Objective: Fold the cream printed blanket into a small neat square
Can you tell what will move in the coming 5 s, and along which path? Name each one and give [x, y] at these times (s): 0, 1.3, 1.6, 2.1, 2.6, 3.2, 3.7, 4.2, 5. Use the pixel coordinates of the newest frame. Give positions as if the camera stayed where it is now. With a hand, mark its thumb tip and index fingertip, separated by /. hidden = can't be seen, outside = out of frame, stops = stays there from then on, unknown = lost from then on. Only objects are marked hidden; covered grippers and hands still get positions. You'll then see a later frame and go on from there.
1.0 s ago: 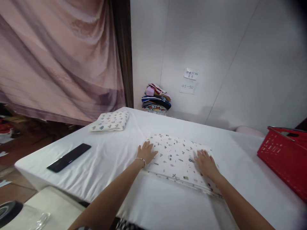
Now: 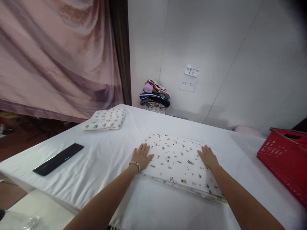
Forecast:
right hand: [200, 152]/[202, 147] [172, 167]/[174, 158] [173, 167]/[175, 158] [173, 167]/[175, 158] [174, 168]/[175, 159] [132, 179]/[132, 165] [134, 178]/[131, 170] [136, 166]/[135, 160] [140, 156]/[143, 148]

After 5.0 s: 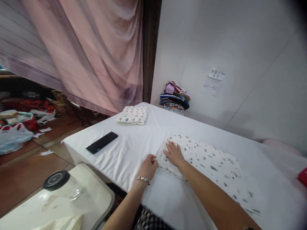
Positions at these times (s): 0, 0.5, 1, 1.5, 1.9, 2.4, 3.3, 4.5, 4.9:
cream printed blanket: [204, 166] [202, 165] [198, 162] [199, 162] [202, 163] [202, 163] [200, 162] [212, 170] [211, 170]
left hand: [155, 162]/[156, 159] [156, 161]/[155, 158] [156, 159]/[155, 157] [159, 157]/[156, 158] [161, 157]/[157, 161] [162, 154]/[159, 157] unknown
right hand: [165, 151]/[166, 145] [165, 166]/[165, 155] [195, 165]/[195, 157] [202, 170]/[201, 162] [194, 176]/[192, 165] [197, 144]/[200, 140] [189, 157]/[189, 151] [187, 182]/[181, 173] [187, 181]/[181, 174]

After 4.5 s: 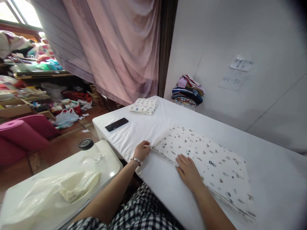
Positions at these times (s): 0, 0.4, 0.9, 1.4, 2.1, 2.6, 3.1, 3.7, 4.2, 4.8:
cream printed blanket: [205, 162] [205, 162] [204, 163] [205, 163] [204, 162] [203, 162] [201, 160] [194, 152] stops
left hand: [151, 147]/[150, 145] [153, 148]/[152, 150] [152, 151]/[153, 149] [152, 151]/[153, 151] [150, 149]/[152, 148] [149, 149]/[151, 148] [150, 147]/[152, 145] [157, 143]/[157, 141] stops
right hand: [178, 167]/[175, 159] [179, 166]/[175, 160] [179, 166]/[175, 161] [178, 167]/[175, 159] [179, 167]/[175, 162] [179, 167]/[175, 162] [179, 167]/[175, 161] [239, 200]/[235, 190] [248, 198]/[250, 207] [244, 194]/[247, 200]

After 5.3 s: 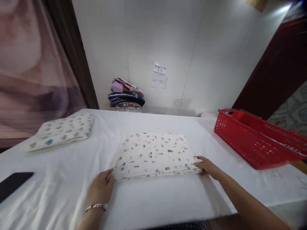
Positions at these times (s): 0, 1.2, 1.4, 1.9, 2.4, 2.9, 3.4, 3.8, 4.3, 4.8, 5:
cream printed blanket: [155, 153] [159, 158] [158, 159] [158, 158] [157, 157] [158, 156] [159, 154] [160, 153] [175, 148] [178, 150] [178, 150]
left hand: [111, 174]/[113, 170] [127, 134]/[124, 136] [126, 133]/[124, 134] [126, 134]/[125, 135] [130, 133]/[127, 129] [143, 140]/[141, 135] [124, 153]/[119, 149] [124, 154]/[123, 157] [189, 145]/[184, 142] [177, 174]/[177, 159] [173, 172]/[176, 160]
right hand: [194, 163]/[195, 158] [183, 134]/[181, 136] [182, 134]/[182, 133] [182, 134]/[183, 130] [176, 136]/[175, 130] [169, 140]/[170, 135] [162, 152]/[163, 144] [153, 158]/[153, 150] [188, 141]/[177, 144] [187, 144]/[179, 146] [187, 146]/[183, 143]

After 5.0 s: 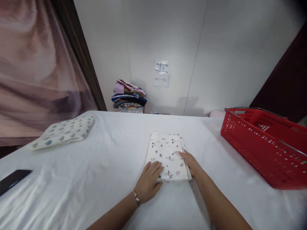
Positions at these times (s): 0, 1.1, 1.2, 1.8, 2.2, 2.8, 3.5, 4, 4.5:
cream printed blanket: [168, 157] [168, 155] [168, 154] [168, 155] [169, 155] [153, 157] [152, 154] stops
left hand: [159, 182]/[164, 169] [159, 178]/[164, 170] [159, 178]/[164, 170] [154, 176]/[156, 166] [153, 172]/[151, 160] [131, 147]/[133, 141] [151, 178]/[150, 172] [151, 175]/[150, 177] [154, 179]/[153, 181]
right hand: [178, 153]/[176, 149] [187, 157]/[189, 161] [188, 159]/[191, 163] [188, 163]/[188, 164] [188, 164]/[188, 159] [153, 192]/[159, 170] [178, 146]/[180, 148] [181, 146]/[181, 146] [180, 147]/[181, 147]

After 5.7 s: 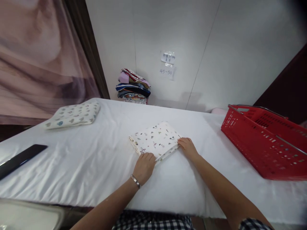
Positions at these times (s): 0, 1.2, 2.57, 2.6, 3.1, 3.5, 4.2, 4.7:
cream printed blanket: [155, 141] [153, 146] [152, 145] [152, 145] [151, 145] [151, 145] [153, 147] [153, 147]
left hand: [155, 161]/[155, 163] [128, 166]/[133, 158] [141, 159]/[143, 159] [141, 160]/[143, 159] [139, 157]/[142, 155] [139, 161]/[141, 156] [143, 151]/[143, 145] [144, 153]/[143, 146]
right hand: [180, 144]/[176, 143] [175, 163]/[170, 157] [164, 163]/[162, 158] [164, 164]/[162, 158] [164, 159]/[161, 156] [164, 161]/[161, 158] [165, 162]/[161, 159] [158, 140]/[160, 134]

